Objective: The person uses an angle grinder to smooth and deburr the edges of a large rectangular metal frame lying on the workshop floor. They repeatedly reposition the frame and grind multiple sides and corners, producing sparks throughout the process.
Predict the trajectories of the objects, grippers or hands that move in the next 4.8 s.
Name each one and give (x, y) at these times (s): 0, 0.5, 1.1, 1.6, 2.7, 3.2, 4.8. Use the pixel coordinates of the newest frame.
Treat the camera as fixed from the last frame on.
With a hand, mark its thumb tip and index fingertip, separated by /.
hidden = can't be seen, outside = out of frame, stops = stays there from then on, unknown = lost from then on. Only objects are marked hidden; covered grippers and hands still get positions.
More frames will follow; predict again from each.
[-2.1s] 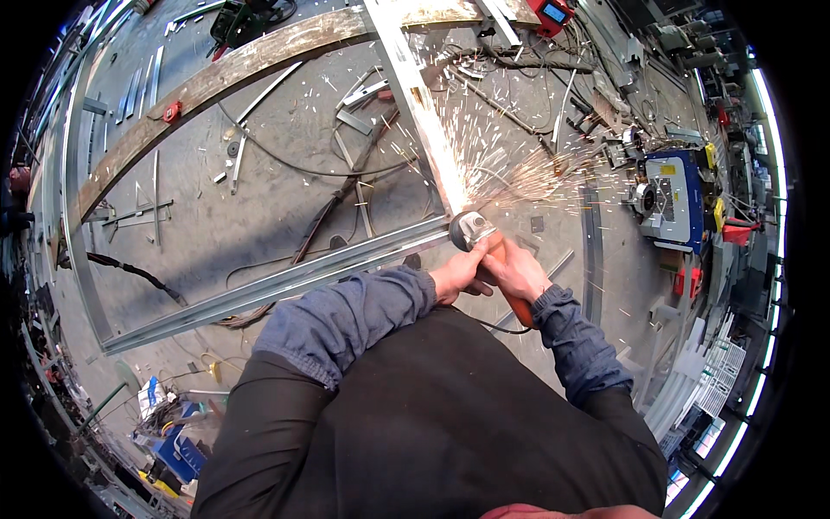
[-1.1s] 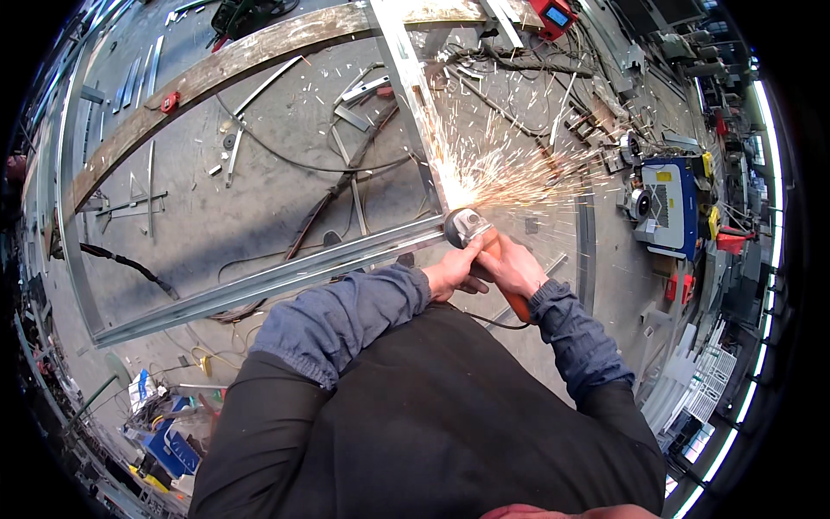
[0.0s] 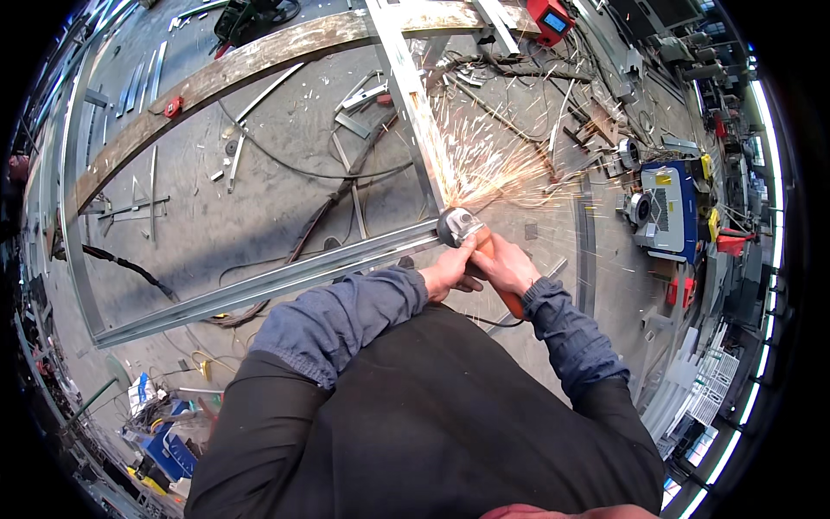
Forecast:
orange angle grinder: (484, 252) (521, 289) (523, 264) (518, 264) (520, 255) (514, 258) (516, 271)
left hand: (472, 234)/(487, 263) (516, 271)/(515, 303) (516, 246)/(523, 276) (510, 247)/(517, 278) (511, 240)/(519, 272) (506, 243)/(514, 274) (508, 253)/(513, 285)
right hand: (475, 252)/(492, 245) (513, 291)/(523, 283) (519, 265)/(528, 260) (511, 264)/(524, 260) (512, 257)/(526, 251) (505, 260)/(522, 255) (507, 271)/(519, 266)

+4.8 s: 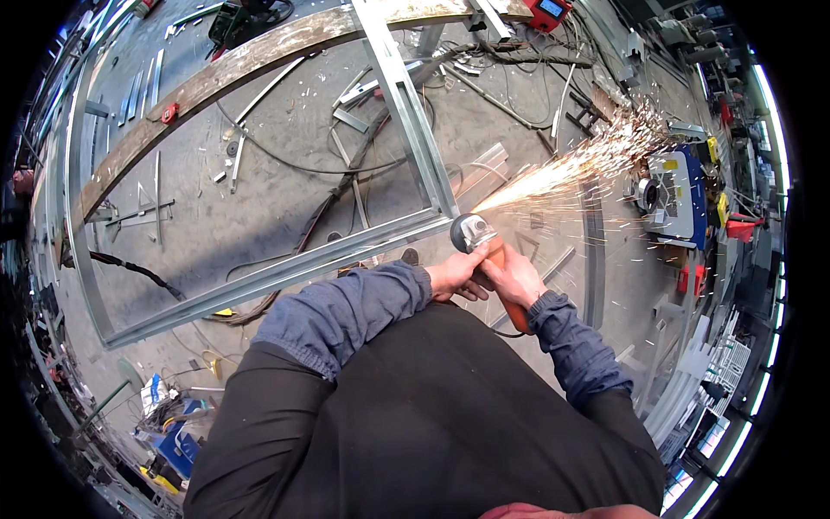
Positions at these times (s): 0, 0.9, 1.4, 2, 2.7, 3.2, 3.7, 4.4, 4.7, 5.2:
orange angle grinder: (495, 261) (513, 255) (517, 253) (553, 250) (540, 224) (549, 233) (538, 222) (550, 207) (550, 192) (550, 217)
left hand: (486, 242)/(494, 276) (506, 240)/(511, 270) (513, 236)/(514, 267) (552, 265)/(547, 260) (429, 284)/(422, 274) (415, 317)/(407, 305) (392, 354)/(388, 347) (443, 321)/(435, 320) (510, 269)/(487, 251) (559, 264)/(535, 238)
right hand: (484, 261)/(501, 255) (506, 257)/(517, 252) (512, 255)/(520, 249) (549, 241)/(545, 232) (553, 210)/(539, 211) (559, 219)/(548, 216) (550, 207)/(537, 207) (561, 191)/(547, 192) (560, 175)/(546, 176) (554, 193)/(536, 202)

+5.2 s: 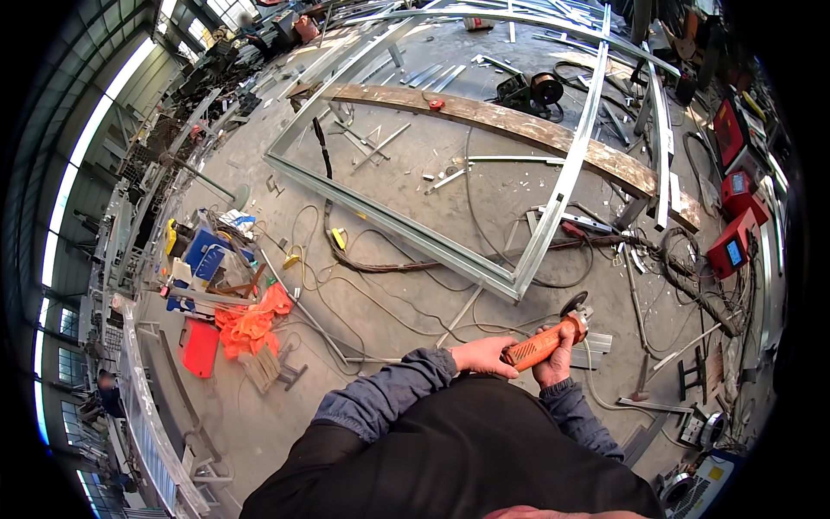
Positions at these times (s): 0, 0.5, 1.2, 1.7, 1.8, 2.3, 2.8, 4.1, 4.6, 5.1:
orange angle grinder: (546, 341) (496, 305) (418, 311) (500, 314) (511, 321) (504, 332) (493, 330) (506, 343) (487, 324) (485, 313)
left hand: (515, 376)/(520, 348) (489, 353)/(487, 333) (426, 359)/(419, 347) (484, 348)/(475, 332) (498, 353)/(488, 339) (500, 366)/(486, 358) (493, 366)/(476, 358) (505, 376)/(488, 367) (485, 357)/(472, 348) (486, 345)/(472, 339)
right hand: (567, 326)/(549, 328) (503, 323)/(502, 305) (480, 348)/(475, 343) (506, 308)/(495, 309) (519, 313)/(509, 313) (503, 324)/(494, 329) (490, 322)/(483, 327) (504, 335)/(496, 339) (485, 315)/(476, 322) (482, 305)/(476, 310)

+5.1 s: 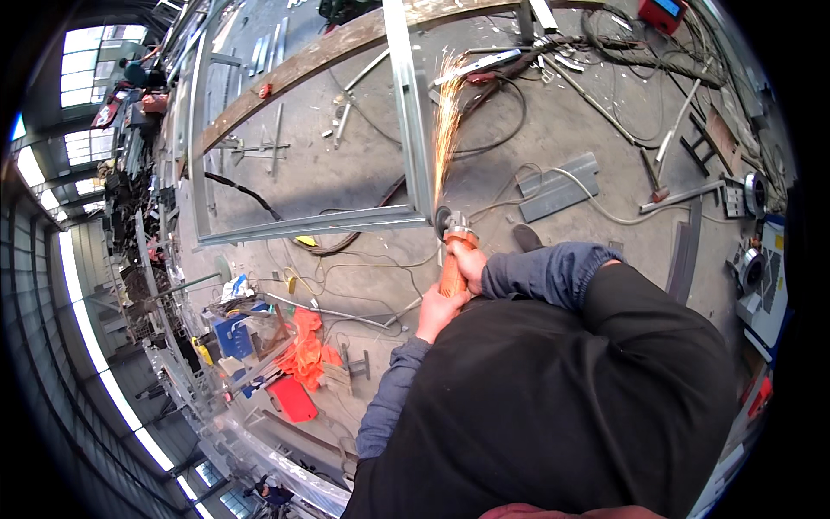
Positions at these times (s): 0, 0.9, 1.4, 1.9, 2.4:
orange angle grinder: (455, 254) (493, 270) (496, 270) (485, 268) (479, 274)
left hand: (470, 295)/(457, 290) (505, 306)/(491, 306) (505, 308)/(493, 308) (500, 309)/(489, 305) (490, 312)/(478, 310)
right hand: (449, 247)/(450, 250) (486, 261)/(483, 260) (488, 262)/(484, 262) (477, 261)/(476, 265) (471, 264)/(470, 268)

